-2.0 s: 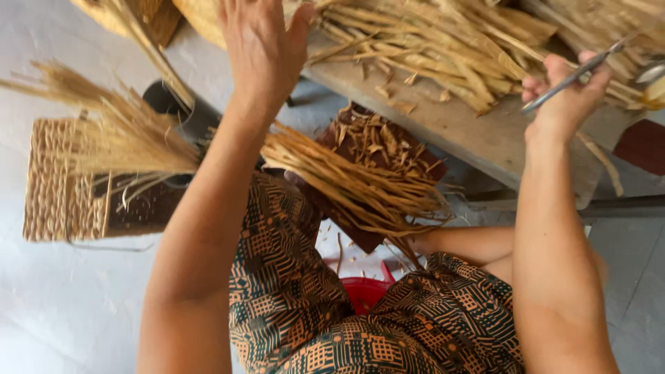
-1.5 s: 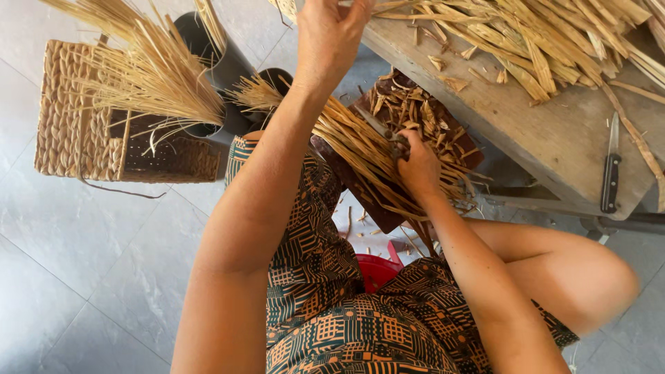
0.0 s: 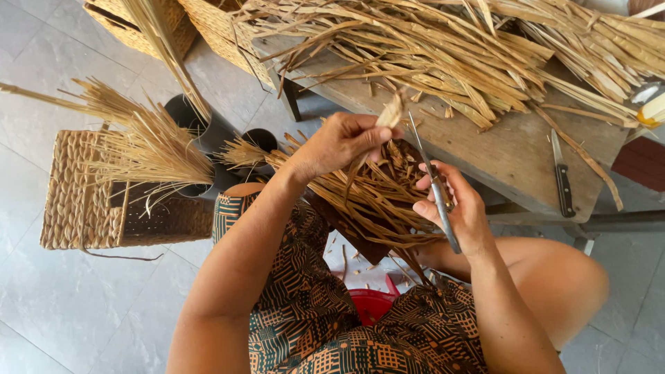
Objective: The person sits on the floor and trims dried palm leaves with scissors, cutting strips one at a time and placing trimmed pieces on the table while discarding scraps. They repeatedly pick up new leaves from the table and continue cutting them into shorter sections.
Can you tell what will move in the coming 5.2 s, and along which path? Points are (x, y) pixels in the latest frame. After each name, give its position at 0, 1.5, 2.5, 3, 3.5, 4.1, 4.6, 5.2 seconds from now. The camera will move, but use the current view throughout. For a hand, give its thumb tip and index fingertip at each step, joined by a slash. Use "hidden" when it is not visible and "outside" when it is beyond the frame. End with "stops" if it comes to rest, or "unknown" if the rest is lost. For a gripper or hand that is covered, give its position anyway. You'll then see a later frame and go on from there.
metal scissors: (433, 182) (399, 168) (409, 192) (435, 186) (439, 189) (439, 191) (407, 189) (434, 184)
small bunch of dried leaf strips: (376, 133) (316, 128) (364, 125) (409, 164) (413, 167) (410, 173) (369, 140) (321, 177)
left hand: (387, 133)/(399, 136) (337, 104)/(340, 112) (366, 107)/(371, 110) (419, 159)/(410, 153) (424, 161)/(417, 160) (425, 165)/(422, 160) (347, 95)/(366, 100) (310, 92)/(318, 93)
right hand: (415, 206)/(425, 167) (399, 183)/(409, 162) (393, 214)/(404, 181) (414, 207)/(431, 173) (412, 208)/(439, 170) (415, 208)/(431, 183) (388, 207)/(408, 180) (436, 201)/(444, 178)

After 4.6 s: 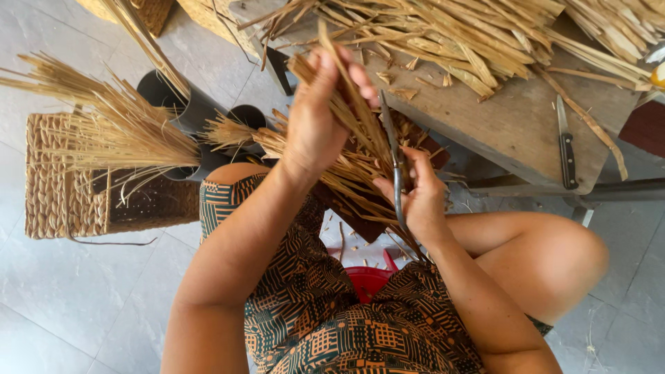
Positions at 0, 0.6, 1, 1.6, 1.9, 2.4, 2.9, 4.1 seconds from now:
metal scissors: (396, 161) (423, 155) (345, 233) (304, 286) (413, 180) (409, 172) (420, 167) (440, 144)
small bunch of dried leaf strips: (353, 109) (304, 151) (374, 195) (335, 172) (318, 153) (335, 162) (327, 162) (408, 160)
left hand: (325, 59)/(347, 63) (286, 57)/(296, 58) (406, 163)/(403, 185) (368, 105)/(385, 98) (353, 95)/(370, 97) (385, 129)/(384, 133) (377, 132)/(380, 135) (436, 162)/(451, 125)
right hand: (376, 181)/(397, 151) (426, 172)/(433, 148) (376, 226)/(363, 208) (330, 277)/(315, 261) (382, 207)/(400, 169) (387, 194)/(401, 165) (395, 190)/(408, 157) (410, 165)/(428, 143)

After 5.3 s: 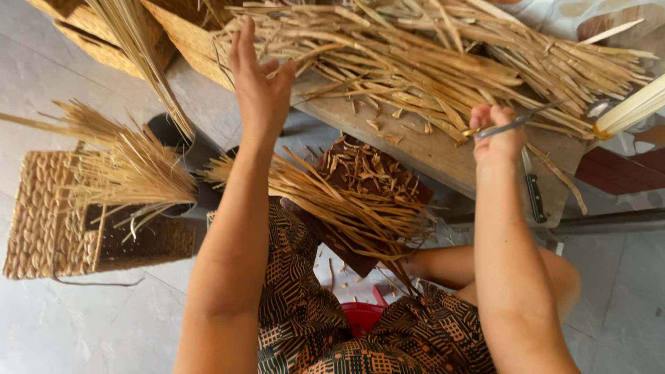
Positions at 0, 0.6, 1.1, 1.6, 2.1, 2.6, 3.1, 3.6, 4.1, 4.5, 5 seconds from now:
metal scissors: (514, 122) (350, 191) (408, 185) (410, 247) (442, 243) (410, 249) (394, 240) (397, 262) (389, 254) (436, 247) (453, 236)
bunch of dried leaf strips: hidden hidden (360, 170) (384, 159) (382, 171) (362, 153) (335, 154) (371, 220) (386, 209) (369, 188) (382, 210)
right hand: (495, 97)/(499, 99) (345, 203)/(356, 182) (390, 196)/(407, 175) (392, 256)/(408, 233) (413, 260)/(430, 230) (395, 257)/(400, 235) (376, 256)/(386, 235) (389, 263)/(408, 246) (376, 268)/(396, 240) (413, 260)/(426, 232) (431, 240)/(436, 229)

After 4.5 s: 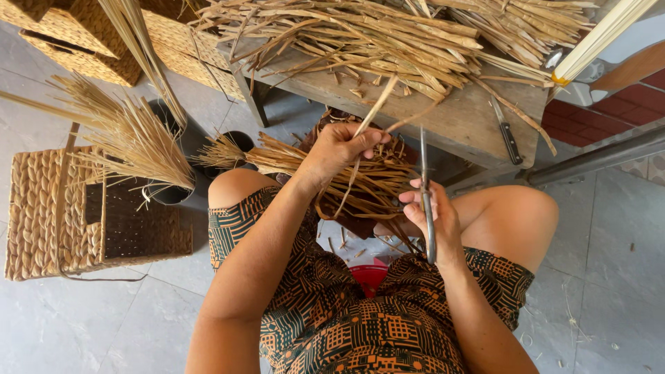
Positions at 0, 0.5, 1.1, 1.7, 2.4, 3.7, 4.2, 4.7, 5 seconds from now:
metal scissors: (426, 192) (441, 183) (345, 160) (393, 151) (388, 183) (413, 162) (414, 169) (421, 153) (350, 185)
bunch of dried leaf strips: (359, 145) (374, 165) (320, 122) (332, 119) (349, 119) (358, 146) (351, 155) (348, 146) (321, 134)
left hand: (380, 138)/(387, 141) (390, 168)/(397, 167) (337, 113)/(350, 117) (346, 119)/(352, 130) (341, 102)/(353, 94) (366, 125)/(375, 134) (378, 140)/(377, 139) (366, 126)/(376, 137) (286, 85)/(308, 92)
right hand: (407, 207)/(415, 182) (421, 189)/(425, 180) (343, 169)/(346, 148) (379, 162)/(389, 140) (373, 202)/(379, 178) (394, 186)/(407, 152) (400, 189)/(406, 159) (393, 177)/(405, 151) (338, 196)/(346, 172)

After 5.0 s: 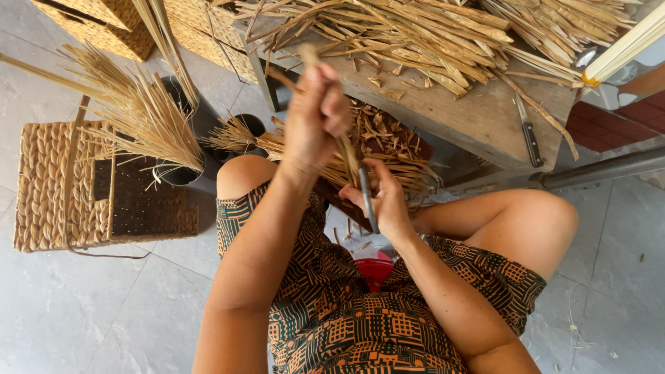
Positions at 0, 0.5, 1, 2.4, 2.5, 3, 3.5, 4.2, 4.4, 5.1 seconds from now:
metal scissors: (363, 179) (413, 186) (367, 196) (391, 159) (364, 161) (389, 151) (411, 166) (420, 169) (418, 164) (372, 148)
bunch of dried leaf strips: (338, 125) (346, 204) (375, 168) (328, 162) (312, 153) (313, 156) (348, 158) (352, 150) (333, 146) (301, 133)
left hand: (305, 70)/(328, 79) (328, 104)/(340, 113) (394, 147)/(410, 145) (345, 117)/(363, 125) (323, 101)/(344, 109) (322, 106)/(334, 108) (365, 119)/(377, 113) (376, 139)/(375, 132) (352, 117)/(358, 123) (307, 94)/(320, 95)
right hand: (349, 190)/(359, 165) (416, 186)/(426, 168) (378, 202)/(380, 181) (383, 173)/(390, 153) (364, 176)/(370, 151) (381, 159)/(391, 140) (391, 183)/(404, 159) (403, 183)/(408, 159) (398, 177)/(405, 156) (365, 158)/(374, 139)

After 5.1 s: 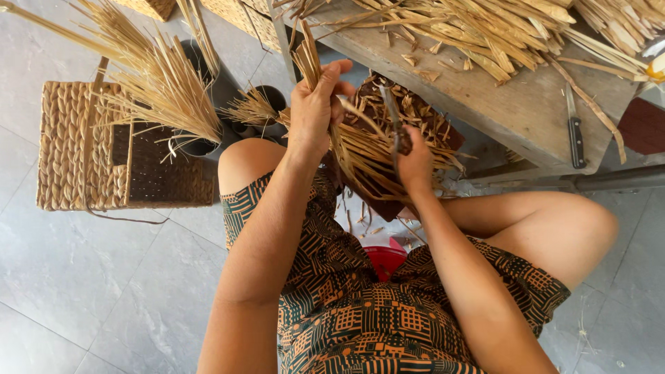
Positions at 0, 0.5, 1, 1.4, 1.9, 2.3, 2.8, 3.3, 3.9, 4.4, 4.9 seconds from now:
metal scissors: (397, 130) (437, 159) (464, 154) (463, 152) (459, 157) (413, 165) (471, 155) (398, 193) (456, 178) (455, 181) (509, 170)
bunch of dried leaf strips: (324, 109) (382, 119) (383, 115) (386, 128) (383, 125) (356, 111) (317, 128) (400, 163) (369, 151) (376, 160) (396, 162)
left hand: (334, 66)/(347, 68) (392, 84)/(408, 70) (403, 108)/(410, 102) (412, 130)/(409, 120) (405, 126)/(401, 121) (368, 73)/(383, 73) (276, 46)/(286, 53) (426, 142)/(438, 140) (405, 128)/(410, 124) (414, 153)/(414, 146) (423, 159)/(430, 151)
right hand: (389, 140)/(401, 120) (417, 170)/(432, 150) (437, 169)/(454, 137) (439, 170)/(450, 145) (438, 173)/(444, 156) (389, 183)/(402, 155) (461, 171)/(477, 151) (406, 192)/(412, 171) (434, 194)/(449, 165) (435, 194)/(442, 178) (455, 185)/(498, 155)

